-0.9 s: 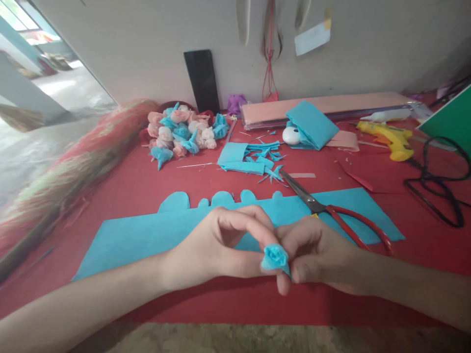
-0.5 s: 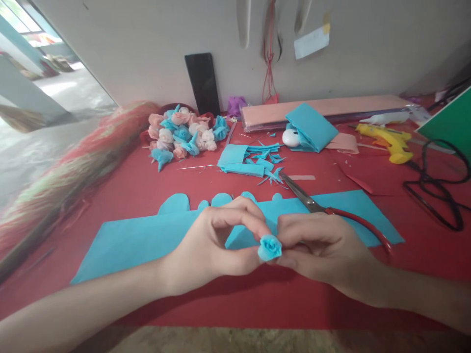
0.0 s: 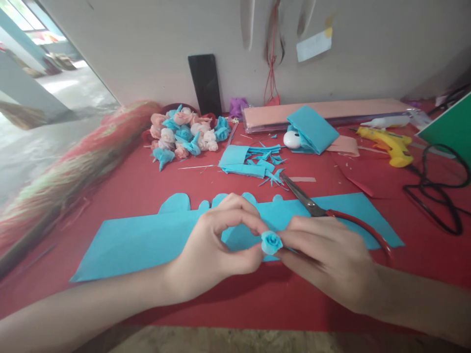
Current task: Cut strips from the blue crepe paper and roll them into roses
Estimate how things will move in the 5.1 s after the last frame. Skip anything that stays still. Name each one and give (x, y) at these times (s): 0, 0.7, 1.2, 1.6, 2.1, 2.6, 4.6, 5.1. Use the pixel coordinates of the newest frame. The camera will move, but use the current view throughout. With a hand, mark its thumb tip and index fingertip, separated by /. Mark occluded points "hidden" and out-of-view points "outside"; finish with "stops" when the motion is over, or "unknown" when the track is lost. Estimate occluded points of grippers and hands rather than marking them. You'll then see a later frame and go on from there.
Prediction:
small blue crepe paper rose: (272, 242) (286, 269) (291, 187) (290, 179) (291, 178) (291, 178) hidden hidden
blue crepe paper petal: (249, 198) (249, 198) (249, 198) (249, 198) (249, 198) (263, 195) (248, 197) (250, 200)
left hand: (264, 241)/(271, 246) (288, 272)/(278, 264) (246, 194)/(253, 197) (249, 199)/(254, 195) (249, 200)/(255, 195) (250, 199)/(257, 196) (247, 199)/(248, 191) (247, 199)/(247, 195)
right hand: (275, 248)/(273, 256) (290, 259)/(266, 261) (281, 193)/(285, 208) (282, 186)/(283, 198) (281, 184)/(282, 199) (284, 185)/(286, 201) unknown

